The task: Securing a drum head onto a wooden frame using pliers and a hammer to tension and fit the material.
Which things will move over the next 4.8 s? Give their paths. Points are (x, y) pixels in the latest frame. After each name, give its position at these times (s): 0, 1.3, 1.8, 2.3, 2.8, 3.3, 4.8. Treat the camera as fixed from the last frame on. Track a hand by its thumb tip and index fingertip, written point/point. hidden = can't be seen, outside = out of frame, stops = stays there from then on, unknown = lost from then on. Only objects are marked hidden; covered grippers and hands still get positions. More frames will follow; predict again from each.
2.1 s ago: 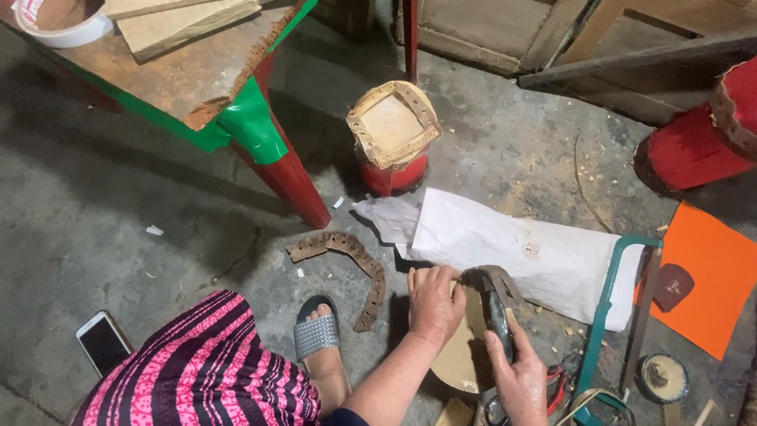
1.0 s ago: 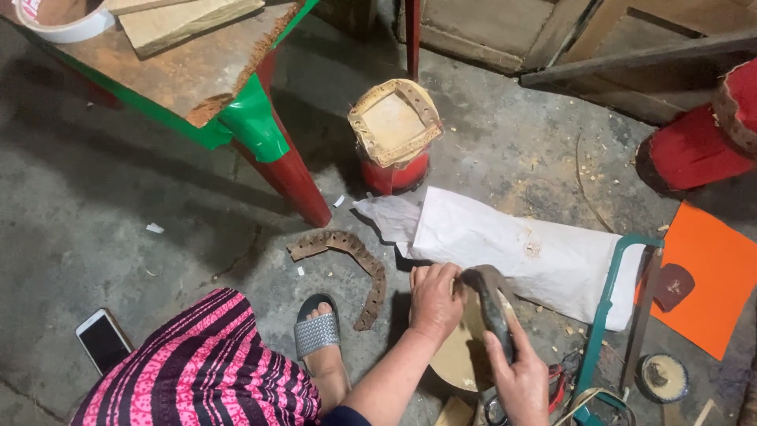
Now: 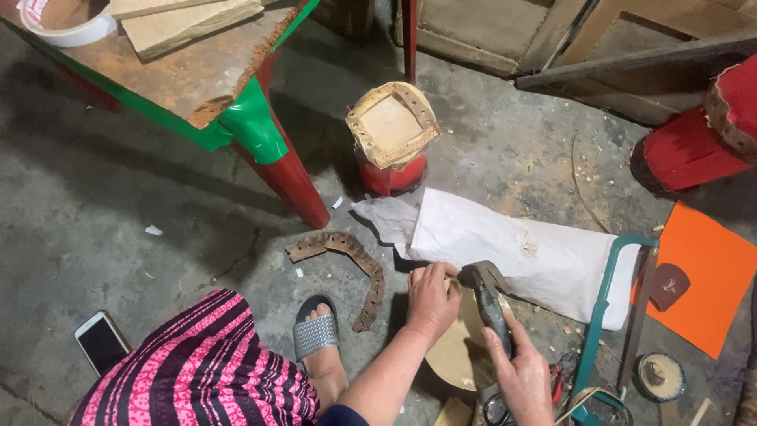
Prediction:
claw hammer with dark handle: (494, 316) (500, 320) (550, 342) (527, 357) (517, 358) (515, 375) (515, 375)
round tan drum head: (459, 337) (460, 337) (471, 337) (474, 344) (491, 356) (485, 372) (525, 380)
left hand: (455, 285)/(457, 277) (453, 285)/(457, 276) (444, 281)/(453, 269) (449, 293)/(458, 288) (477, 314)/(478, 311) (484, 333)/(486, 336) (509, 365)/(530, 348)
right hand: (489, 330)/(506, 311) (492, 333)/(510, 315) (537, 350)/(553, 343) (516, 361)/(532, 353) (507, 365)/(524, 359) (525, 319)/(512, 307) (536, 355)/(537, 362)

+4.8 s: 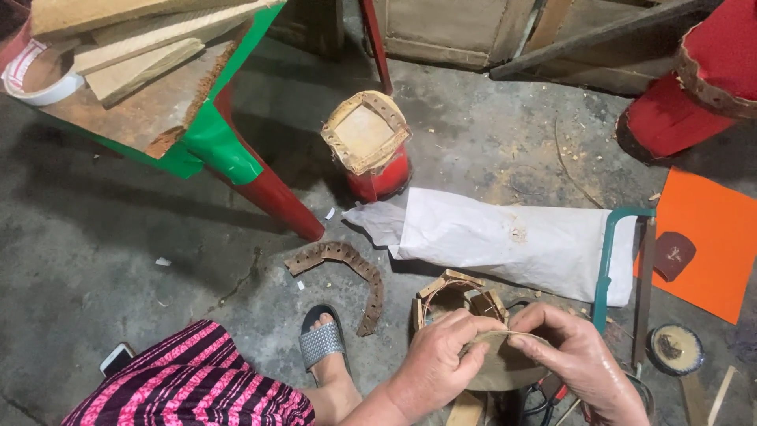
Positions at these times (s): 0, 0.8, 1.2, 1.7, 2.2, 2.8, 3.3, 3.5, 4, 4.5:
round tan drum head: (502, 360) (458, 342) (461, 333) (459, 325) stops
left hand: (483, 347)/(500, 327) (448, 313)/(455, 292) (451, 296)/(446, 279) (444, 291)/(440, 277) (443, 292)/(438, 276) (441, 277)/(444, 267) (445, 274)/(447, 263) stops
right hand: (513, 335)/(517, 342) (466, 299)/(465, 295) (464, 286)/(467, 288) (457, 277)/(460, 276) (454, 275)/(454, 277) (450, 271)/(451, 278) (450, 270)/(451, 276) (448, 269)/(452, 275) (538, 268)/(540, 268) (526, 336)/(540, 343)

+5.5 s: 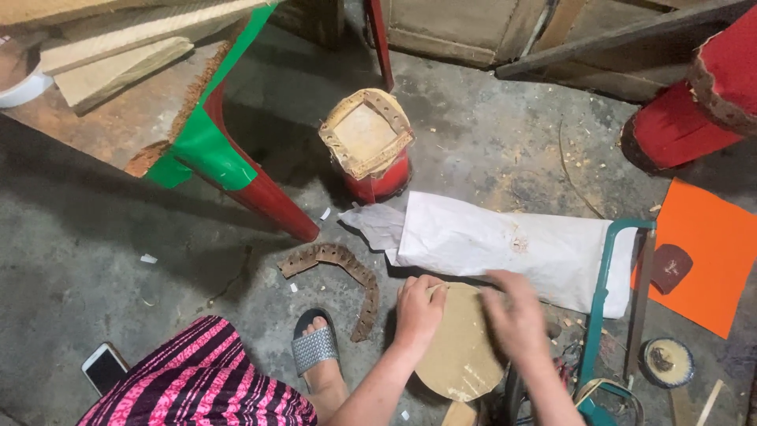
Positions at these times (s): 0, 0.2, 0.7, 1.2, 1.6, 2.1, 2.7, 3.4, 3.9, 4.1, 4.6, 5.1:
claw hammer with dark handle: (516, 374) (516, 374) (516, 374) (516, 374) (516, 374) (516, 374) (516, 374) (516, 374) (516, 374) (517, 363) (555, 343) (470, 332)
round tan drum head: (460, 341) (457, 347) (458, 359) (457, 345) (459, 341) (459, 341) (459, 342) (460, 341) (459, 338) (460, 339) (461, 337) (452, 344)
left hand: (440, 288)/(443, 289) (443, 294)/(443, 295) (454, 311)/(445, 304) (442, 299)/(440, 289) (443, 296)/(441, 284) (444, 295)/(443, 285) (443, 292)/(442, 288) stops
right hand: (487, 293)/(488, 275) (452, 298)/(455, 286) (461, 309)/(465, 305) (456, 289)/(455, 288) (452, 286)/(455, 290) (453, 286)/(452, 288) (453, 286)/(453, 290) (452, 285)/(451, 289) (531, 331)/(546, 338) (505, 363)/(527, 366) (542, 345)/(555, 349) (475, 349)/(493, 315)

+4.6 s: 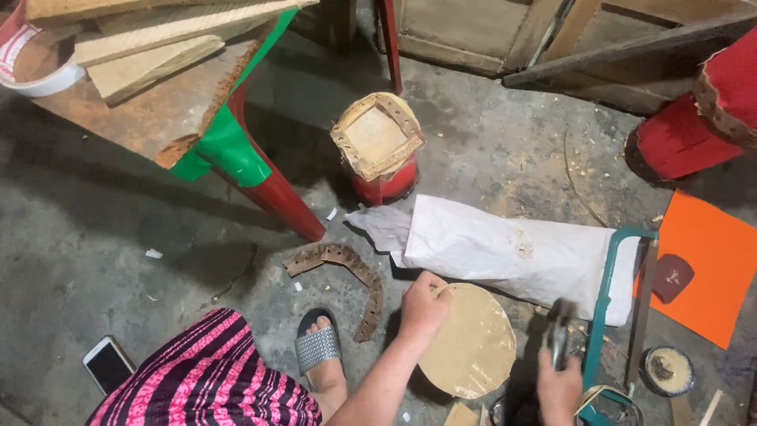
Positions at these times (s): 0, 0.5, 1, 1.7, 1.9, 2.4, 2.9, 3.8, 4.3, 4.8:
claw hammer with dark handle: (558, 349) (469, 339) (466, 338) (462, 345) (466, 346) (472, 340) (449, 345) (509, 353) (520, 364) (434, 393)
right hand: (545, 351)/(557, 356) (480, 352)/(498, 319) (486, 349)/(505, 316) (487, 354)/(511, 321) (492, 349)/(516, 316) (496, 344)/(515, 312) (485, 353)/(509, 321) (533, 337)/(545, 327) (533, 345)/(556, 332) (488, 359)/(511, 330)

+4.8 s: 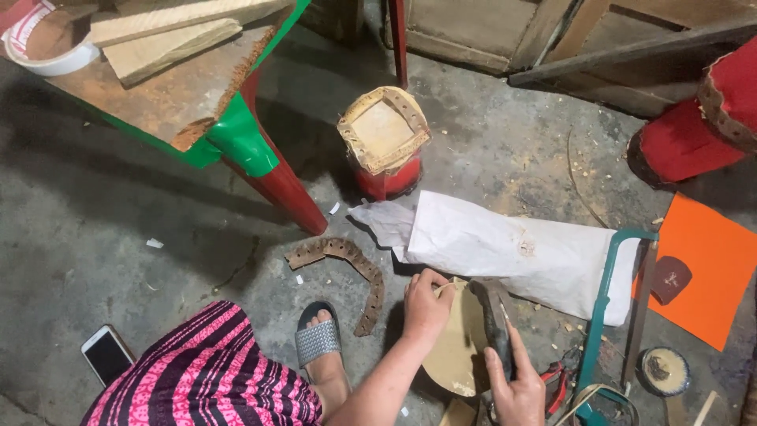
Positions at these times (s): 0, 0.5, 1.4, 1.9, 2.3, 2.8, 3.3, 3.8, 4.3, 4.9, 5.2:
claw hammer with dark handle: (498, 333) (494, 329) (552, 337) (530, 359) (507, 400) stops
round tan drum head: (464, 338) (464, 337) (477, 365) (480, 369) (485, 378) (479, 372) (455, 345) (441, 330) (438, 332) (462, 357) (471, 356)
left hand: (449, 286)/(446, 287) (450, 287)/(450, 283) (461, 326)/(457, 315) (460, 332)/(459, 319) (472, 356)/(473, 349) (457, 370)/(456, 357) (460, 377)/(464, 380) (462, 386)/(468, 387) (453, 378)/(461, 386) (447, 358)/(453, 355) (460, 363)/(465, 352)
right hand: (489, 351)/(512, 323) (495, 350)/(516, 321) (549, 337)/(551, 332) (508, 361)/(533, 338) unknown

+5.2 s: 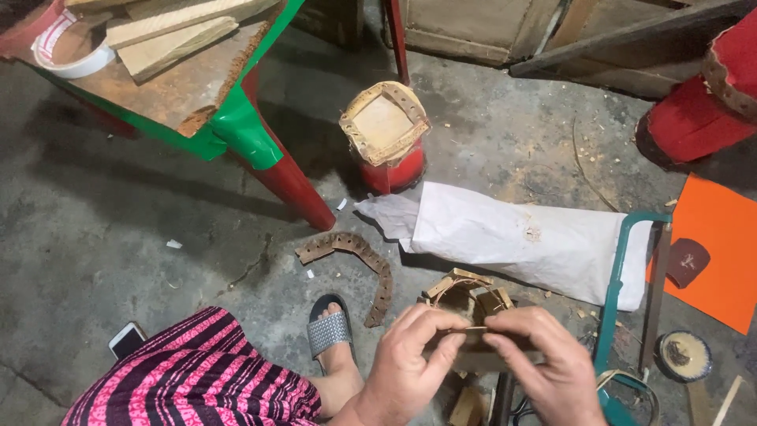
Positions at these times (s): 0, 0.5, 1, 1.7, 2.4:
round tan drum head: (471, 330) (480, 317) (406, 232) (394, 225) (420, 243)
open wooden stave drum frame: (468, 319) (468, 319) (471, 322) (460, 333) (478, 327)
left hand: (459, 335)/(464, 324) (433, 309)/(428, 294) (366, 244)/(372, 227) (351, 240)/(356, 225) (378, 248)/(386, 231)
right hand: (489, 344)/(488, 322) (526, 307)/(531, 288) (489, 340)/(498, 336) (496, 328)/(489, 289) (517, 287)/(525, 263)

